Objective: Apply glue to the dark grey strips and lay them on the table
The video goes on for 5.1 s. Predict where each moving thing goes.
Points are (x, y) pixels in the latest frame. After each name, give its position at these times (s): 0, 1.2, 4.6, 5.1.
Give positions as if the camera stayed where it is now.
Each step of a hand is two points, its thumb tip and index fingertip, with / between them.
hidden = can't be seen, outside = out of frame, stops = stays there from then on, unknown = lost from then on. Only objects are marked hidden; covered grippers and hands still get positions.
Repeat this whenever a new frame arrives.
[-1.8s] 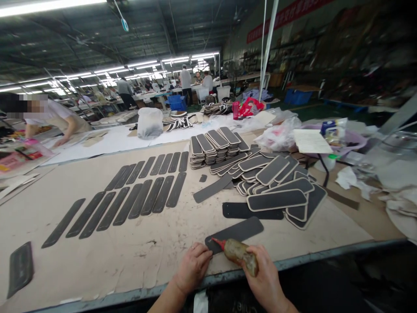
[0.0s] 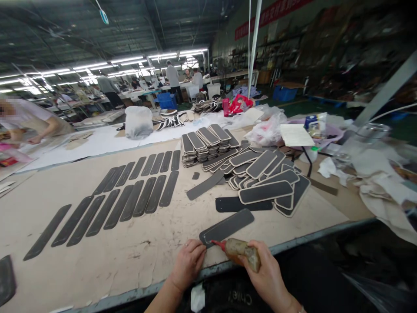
glue squeeze bottle with red nozzle: (240, 252) (269, 235) hidden hidden
dark grey strip: (226, 227) (226, 228) (70, 257) (70, 257)
left hand: (204, 251)/(208, 250) (204, 247)/(208, 249) (190, 203)/(192, 205) (190, 209)/(193, 210)
right hand: (245, 255)/(248, 247) (272, 238)/(278, 232) unknown

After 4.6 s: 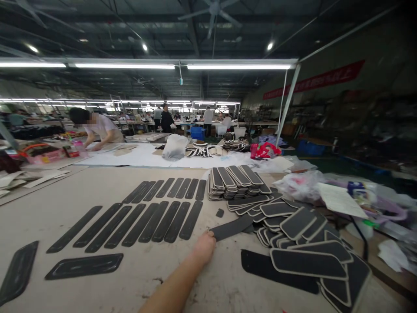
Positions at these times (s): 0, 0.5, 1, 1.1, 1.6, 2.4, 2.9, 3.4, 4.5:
dark grey strip: (230, 229) (240, 237) (279, 307) stops
left hand: (214, 245)/(215, 248) (217, 254)/(218, 256) outside outside outside outside outside outside outside

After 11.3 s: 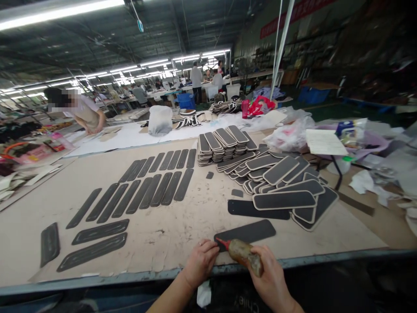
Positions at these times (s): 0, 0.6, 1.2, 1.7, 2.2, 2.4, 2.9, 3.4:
glue squeeze bottle with red nozzle: (243, 254) (296, 247) (248, 253) (253, 262) (301, 256) (289, 255) (292, 250) (293, 248)
right hand: (251, 258)/(251, 252) (299, 251)/(307, 248) (254, 255)/(258, 248) (259, 265)/(262, 258) (304, 260)/(313, 255) (292, 261)/(299, 255) (294, 254)/(303, 250) (297, 251)/(305, 247)

